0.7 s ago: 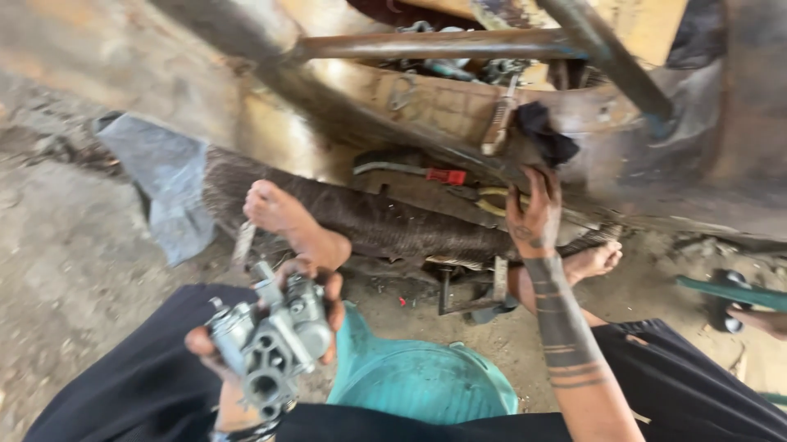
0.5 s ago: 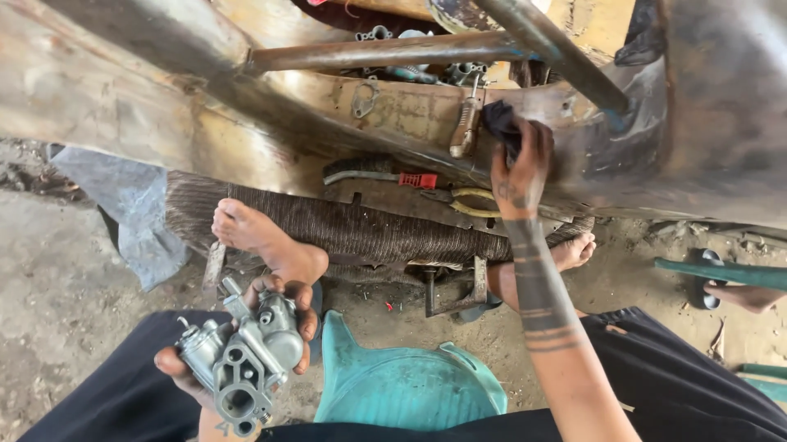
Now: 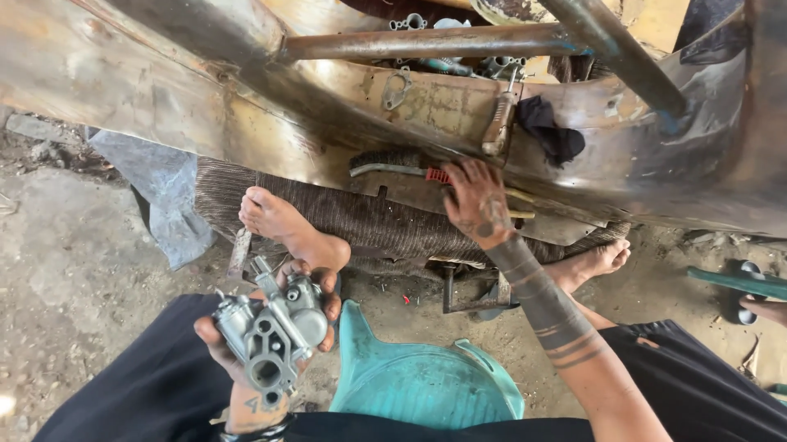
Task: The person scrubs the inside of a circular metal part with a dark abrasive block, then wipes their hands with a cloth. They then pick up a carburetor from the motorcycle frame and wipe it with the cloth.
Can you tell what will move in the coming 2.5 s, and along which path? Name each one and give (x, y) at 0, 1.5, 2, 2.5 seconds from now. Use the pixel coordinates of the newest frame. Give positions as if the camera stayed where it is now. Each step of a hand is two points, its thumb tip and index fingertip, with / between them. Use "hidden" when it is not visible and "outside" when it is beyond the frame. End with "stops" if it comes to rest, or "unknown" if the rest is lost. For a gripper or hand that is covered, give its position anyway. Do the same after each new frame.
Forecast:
silver metal carburetor: (271, 335) outside outside outside
dark cloth: (550, 130) outside outside outside
left hand: (203, 332)/(310, 278) outside unknown
right hand: (448, 182)/(449, 163) outside outside outside

